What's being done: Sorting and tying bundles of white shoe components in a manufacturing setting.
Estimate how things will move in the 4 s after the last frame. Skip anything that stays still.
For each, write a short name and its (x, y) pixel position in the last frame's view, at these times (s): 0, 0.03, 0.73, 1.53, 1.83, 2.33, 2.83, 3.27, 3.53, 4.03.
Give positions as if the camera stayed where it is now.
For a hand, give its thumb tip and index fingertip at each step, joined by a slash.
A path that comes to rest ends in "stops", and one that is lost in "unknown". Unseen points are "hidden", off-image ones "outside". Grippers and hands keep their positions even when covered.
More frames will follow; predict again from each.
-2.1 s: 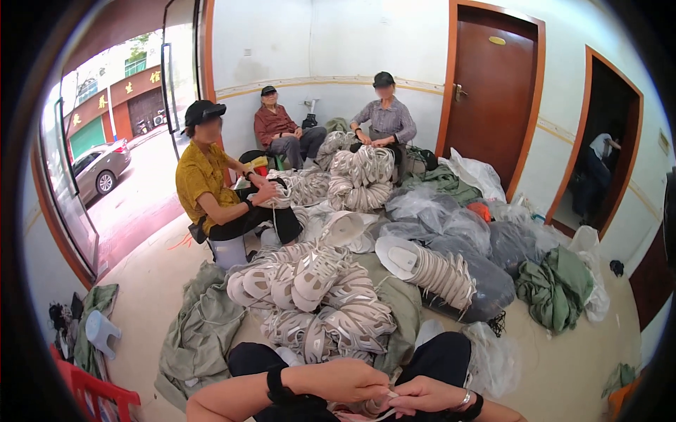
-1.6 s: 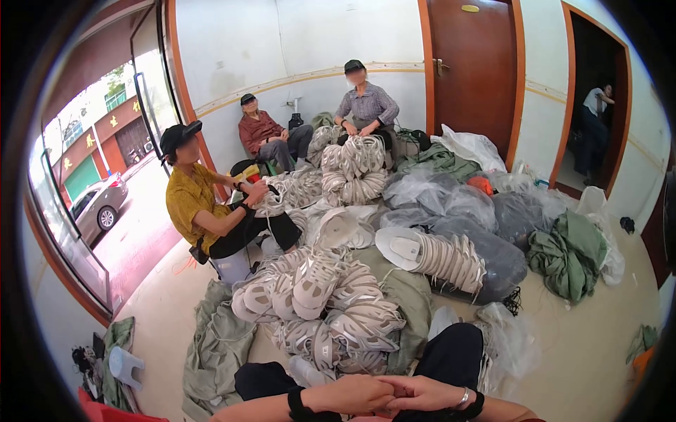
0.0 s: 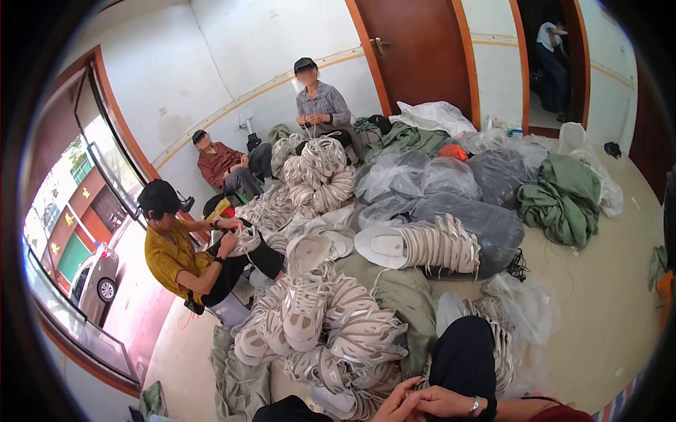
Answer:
left hand: (417, 395)/(421, 381) (416, 394)/(420, 381) (424, 407)/(426, 395) (418, 412)/(424, 400) (417, 414)/(424, 407) (419, 409)/(426, 407) (416, 400)/(422, 405) (418, 402)/(419, 408) (425, 401)/(421, 408) (412, 403)/(415, 408)
right hand: (411, 400)/(407, 412) (411, 399)/(407, 412) (415, 405)/(407, 416) (409, 409)/(403, 420) (409, 416)/outside (413, 413)/outside (408, 408)/(406, 419) (411, 407)/(410, 420) (414, 413)/(409, 418) (407, 410)/(403, 421)

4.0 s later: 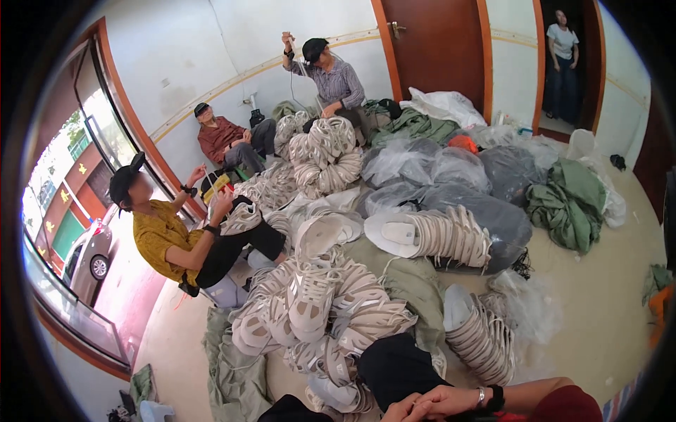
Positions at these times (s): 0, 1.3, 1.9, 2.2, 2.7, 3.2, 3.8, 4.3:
white flat shoelace: hidden hidden hidden (436, 392) (435, 392) (422, 397) (412, 418) outside
left hand: (428, 400)/(429, 405) (457, 392)/(461, 396) (448, 387)/(455, 387) (445, 393)/(447, 380) (435, 393)/(442, 380) (403, 394)/(411, 380) outside unknown
right hand: (420, 407)/(415, 418) (450, 402)/(440, 408) (443, 392)/(437, 403) (446, 384)/(439, 394) (440, 393)/(441, 401) (442, 389)/(447, 399) (448, 387)/(453, 397) (450, 388)/(454, 398)

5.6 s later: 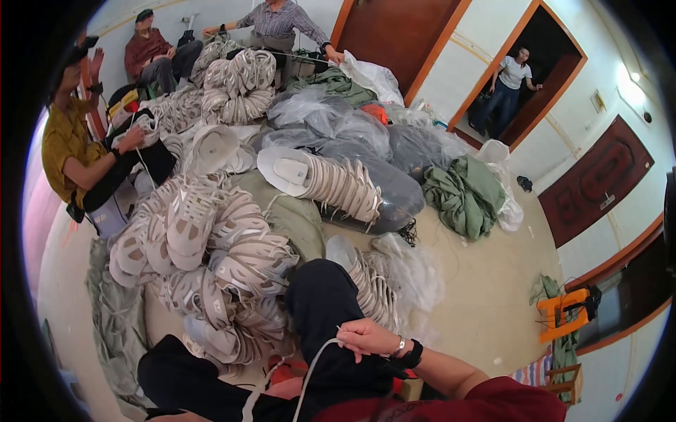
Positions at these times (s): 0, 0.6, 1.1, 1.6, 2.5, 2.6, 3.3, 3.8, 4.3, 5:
white flat shoelace: (303, 390) (232, 369) (234, 305) (284, 297) (341, 335) (340, 334) (280, 312) (353, 304) (369, 297) (333, 321)
right hand: (340, 333)/(344, 344) (353, 324)/(352, 336) (419, 269)/(418, 265) (365, 300)/(362, 301) (394, 294)/(397, 306) (400, 286)/(402, 299) (435, 258)/(436, 264) (451, 263)/(444, 270) (467, 266)/(459, 273) (353, 356)/(347, 364)

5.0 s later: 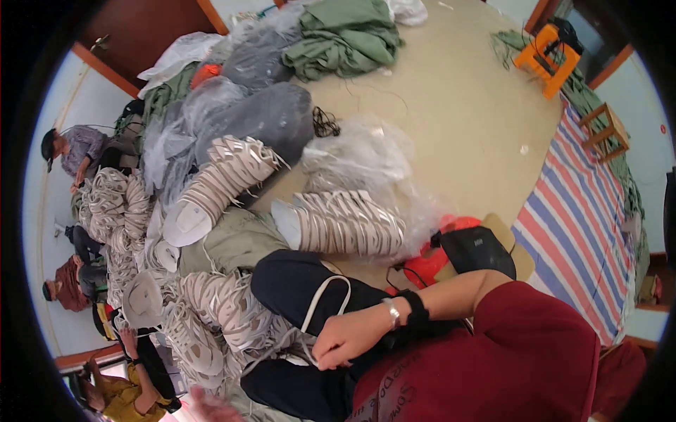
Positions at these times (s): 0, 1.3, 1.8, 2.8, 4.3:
white flat shoelace: (308, 322) (271, 411) (316, 330) (281, 377) (301, 362)
left hand: (195, 406)/(193, 389) outside outside (329, 347)/(326, 332) (283, 361)/(283, 352)
right hand: (325, 367)/(334, 366) (351, 315)/(358, 317) (345, 282)/(348, 279) (333, 349)/(329, 347) (310, 346)/(295, 335)

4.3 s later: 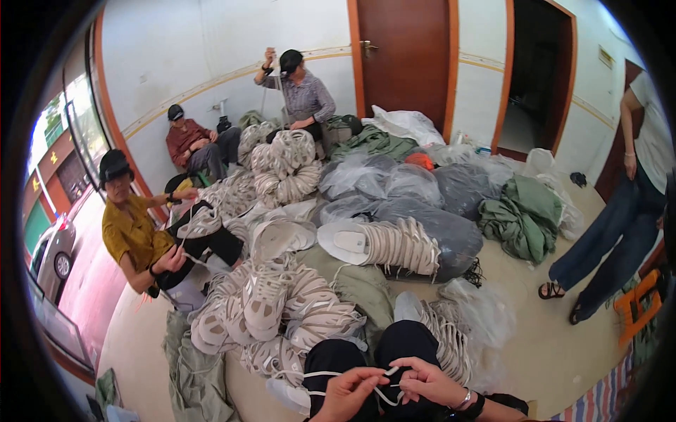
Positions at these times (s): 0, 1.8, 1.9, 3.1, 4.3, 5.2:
white flat shoelace: (382, 388) (401, 370) (404, 370) (413, 367) (406, 365) (404, 366)
left hand: (377, 376)/(382, 371) (401, 368)/(402, 375) (402, 370)/(401, 379) (404, 375)/(402, 384) (401, 373)/(401, 380) (397, 372)/(398, 377)
right hand: (402, 382)/(393, 370) (417, 362)/(404, 359) (417, 362)/(403, 362) (433, 350)/(423, 357) (411, 369)/(406, 358) (413, 370)/(407, 360)

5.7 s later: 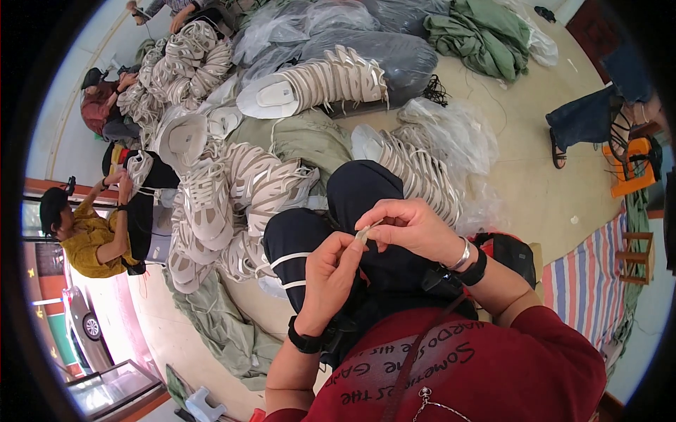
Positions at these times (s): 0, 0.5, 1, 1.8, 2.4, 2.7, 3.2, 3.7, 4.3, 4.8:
white flat shoelace: (362, 234) (363, 234) (361, 233) (359, 233) (360, 230) (365, 232) (360, 217) (415, 183) (408, 185) (364, 155)
left hand: (357, 244)/(363, 251) (358, 241)/(366, 251) (355, 238)/(364, 247) (360, 237)/(368, 245) (360, 239)/(366, 246) (368, 242)/(374, 246) (266, 286)/(275, 290) (194, 281)/(200, 284) (330, 228)/(320, 219) (138, 239)/(140, 224)
right hand: (372, 232)/(360, 224) (368, 237)/(352, 231) (369, 227)/(349, 226) (366, 230)/(346, 229) (365, 227)/(341, 227) (368, 225)/(346, 231) (491, 124)/(482, 117) (542, 110)/(535, 104) (563, 93)/(544, 87) (516, 69)/(497, 64)

